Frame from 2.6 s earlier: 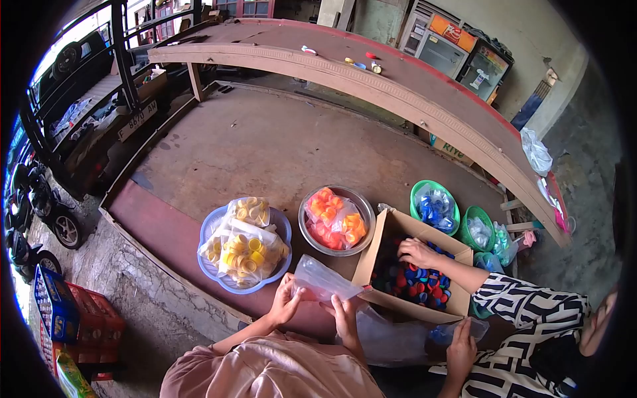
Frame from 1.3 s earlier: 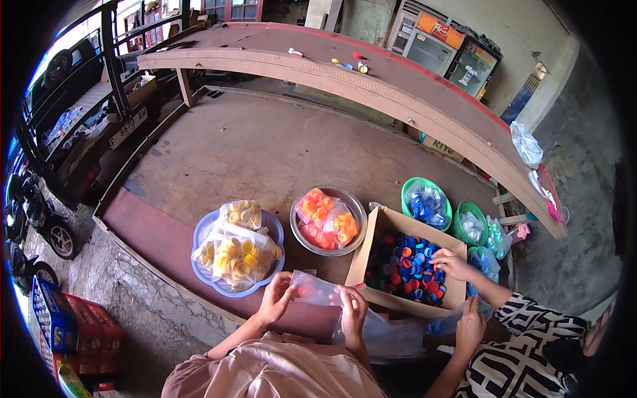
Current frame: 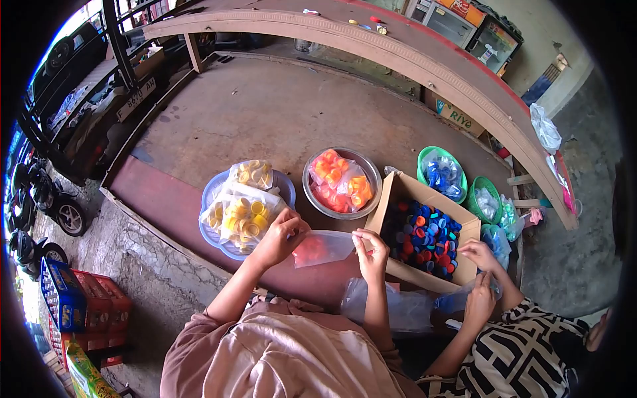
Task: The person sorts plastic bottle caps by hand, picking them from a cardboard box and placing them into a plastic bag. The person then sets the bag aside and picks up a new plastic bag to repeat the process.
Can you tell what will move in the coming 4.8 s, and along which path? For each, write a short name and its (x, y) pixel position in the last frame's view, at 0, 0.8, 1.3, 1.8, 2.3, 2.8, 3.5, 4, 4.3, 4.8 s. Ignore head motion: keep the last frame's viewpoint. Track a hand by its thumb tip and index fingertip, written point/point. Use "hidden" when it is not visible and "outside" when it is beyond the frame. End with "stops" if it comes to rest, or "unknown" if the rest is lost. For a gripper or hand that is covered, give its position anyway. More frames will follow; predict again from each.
left hand: (306, 232)/(304, 228) (301, 233)/(299, 227) (298, 231)/(295, 231) (295, 231)/(296, 228) (299, 241)/(299, 236) (302, 245)/(301, 240) (297, 243)/(297, 238) (296, 246)/(299, 238) (293, 239)/(296, 232) (302, 247)/(303, 235)
right hand: (355, 236)/(357, 232) (347, 238)/(351, 229) (351, 235)/(358, 223) (348, 241)/(346, 236) (344, 245)/(345, 238) (344, 243)/(344, 236) (340, 244)/(340, 237) (338, 246)/(337, 238) (340, 241)/(339, 237) (337, 246)/(337, 239)

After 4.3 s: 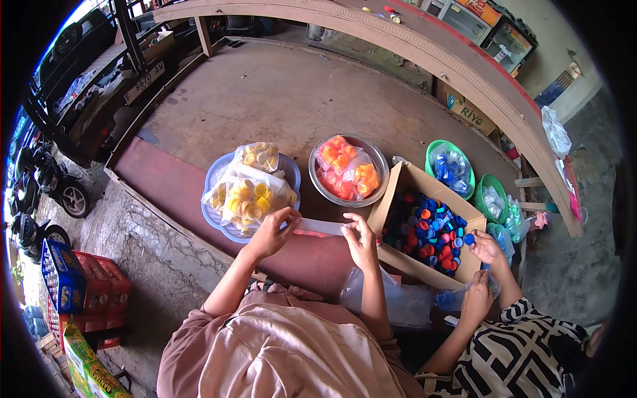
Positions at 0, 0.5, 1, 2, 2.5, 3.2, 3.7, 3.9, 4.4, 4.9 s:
clear plastic bag of red-orange caps: (318, 230) (317, 237) (312, 236) (319, 238) (317, 240) (382, 142) (370, 151) (376, 153) stops
clear plastic bag: hidden hidden hidden hidden hidden hidden hidden hidden (389, 295) (331, 248)
left hand: (296, 223)/(299, 216) (304, 232)/(306, 219) (298, 225)/(299, 217) (303, 233)/(305, 226) (307, 241)/(310, 232) (328, 197)/(325, 186) (324, 223)/(325, 211) (319, 231)/(320, 218) (331, 270)/(334, 258) (302, 254)/(314, 241)
right hand: (344, 227)/(343, 224) (340, 233)/(341, 225) (340, 233)/(339, 226) (336, 239)/(338, 232) (334, 248)/(336, 241) (398, 147)/(398, 144) (375, 161)/(379, 162) (395, 188)/(401, 176) (369, 302)/(371, 300) (294, 281)/(308, 263)

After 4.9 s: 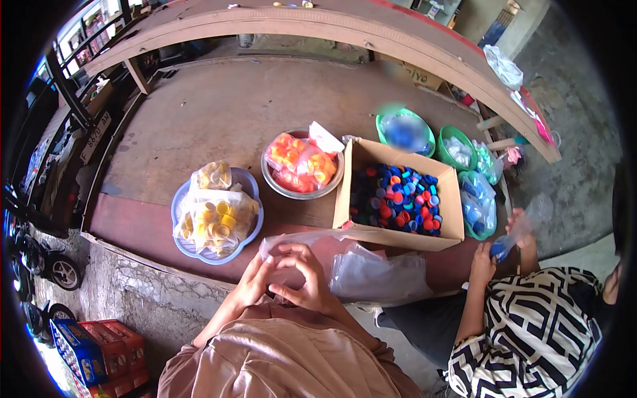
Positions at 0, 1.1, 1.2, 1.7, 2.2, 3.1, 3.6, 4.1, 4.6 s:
clear plastic bag: (299, 244) (302, 258) (298, 257) (297, 256) (297, 254) (299, 230) (291, 231) (299, 250) (296, 234)
left hand: (272, 258)/(282, 241) (291, 257)/(299, 264) (287, 253)/(298, 262) (281, 255)/(293, 241) (289, 257)/(278, 229) (286, 245)/(279, 231) (291, 249)/(283, 232) (284, 251)/(279, 231) (285, 243)/(280, 240)
right hand: (271, 286)/(279, 265) (303, 233)/(298, 237) (304, 234)/(299, 239) (313, 226)/(307, 231) (302, 234)/(296, 236) (304, 246)/(303, 234) (301, 253)/(300, 235) (319, 248)/(313, 229) (302, 253)/(306, 237)

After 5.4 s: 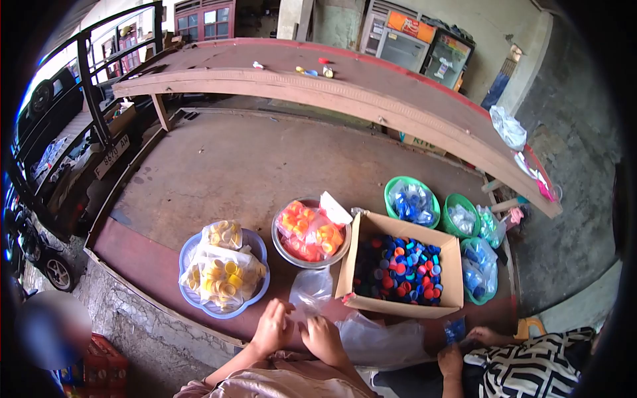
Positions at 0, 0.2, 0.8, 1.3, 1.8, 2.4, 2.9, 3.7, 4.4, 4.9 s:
clear plastic bag: (310, 296) (306, 304) (311, 319) (308, 311) (307, 312) (306, 314) (308, 315) (304, 316) stops
blue bottle cap: hidden hidden hidden hidden hidden hidden hidden hidden (373, 270) (297, 321)
left hand: (286, 319)/(290, 310) (310, 346)/(307, 304) (307, 337)/(310, 304) (305, 328)/(305, 293) (306, 328)/(301, 292) (306, 329)/(301, 297) stops
right hand: (301, 326)/(306, 313) (301, 326)/(307, 313) (308, 335)/(311, 315) (376, 267)/(379, 262) (391, 265)/(386, 258) (358, 286)/(357, 284) (380, 287)/(380, 283) (366, 278)/(368, 266) (386, 268)/(360, 273) (363, 268)/(369, 264)

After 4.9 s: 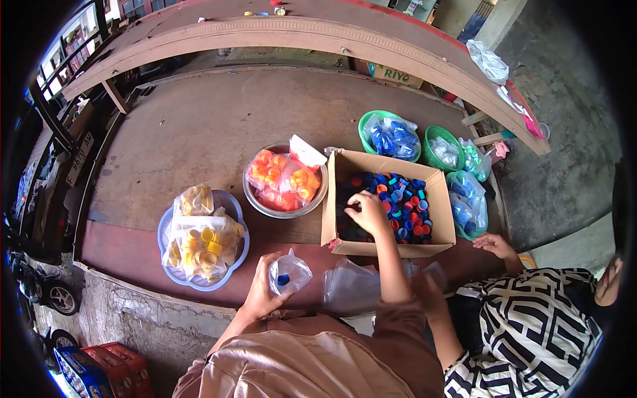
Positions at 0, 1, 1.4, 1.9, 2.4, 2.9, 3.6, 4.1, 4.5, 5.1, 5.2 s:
blue bottle cap: hidden hidden hidden hidden (375, 189) (311, 253) (287, 275) (285, 277) (284, 278) hidden hidden
right hand: (345, 211)/(351, 206) (365, 210)/(374, 200) (365, 213)/(376, 205) (341, 218)/(342, 210) (368, 194)/(373, 184) (313, 261)/(310, 246) (377, 204)/(382, 201) (388, 216)/(390, 210) (384, 218)/(386, 206) (295, 286)/(290, 268) (309, 266)/(307, 249)

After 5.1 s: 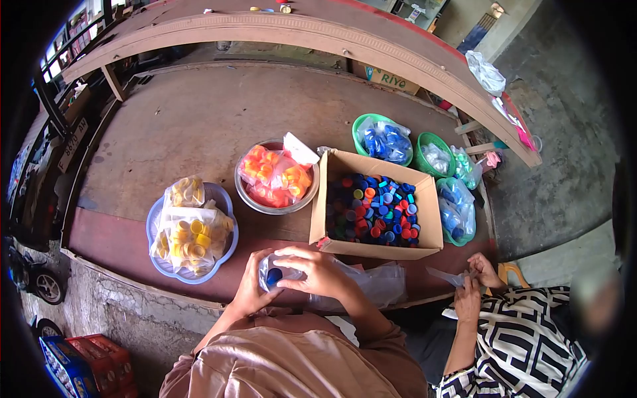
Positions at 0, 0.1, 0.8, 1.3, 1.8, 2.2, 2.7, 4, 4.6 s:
blue bottle cap: hidden hidden hidden (375, 222) (278, 272) hidden hidden hidden hidden
black bottle cap: hidden hidden hidden hidden hidden hidden hidden (366, 225) (344, 223)
right hand: (283, 281)/(279, 263) (298, 262)/(297, 245) (386, 218)/(391, 214) (373, 221)/(373, 219) (281, 279)/(278, 262) (369, 239)/(374, 234) (370, 229)/(369, 226) (364, 229)/(364, 221) (344, 221)/(342, 212)

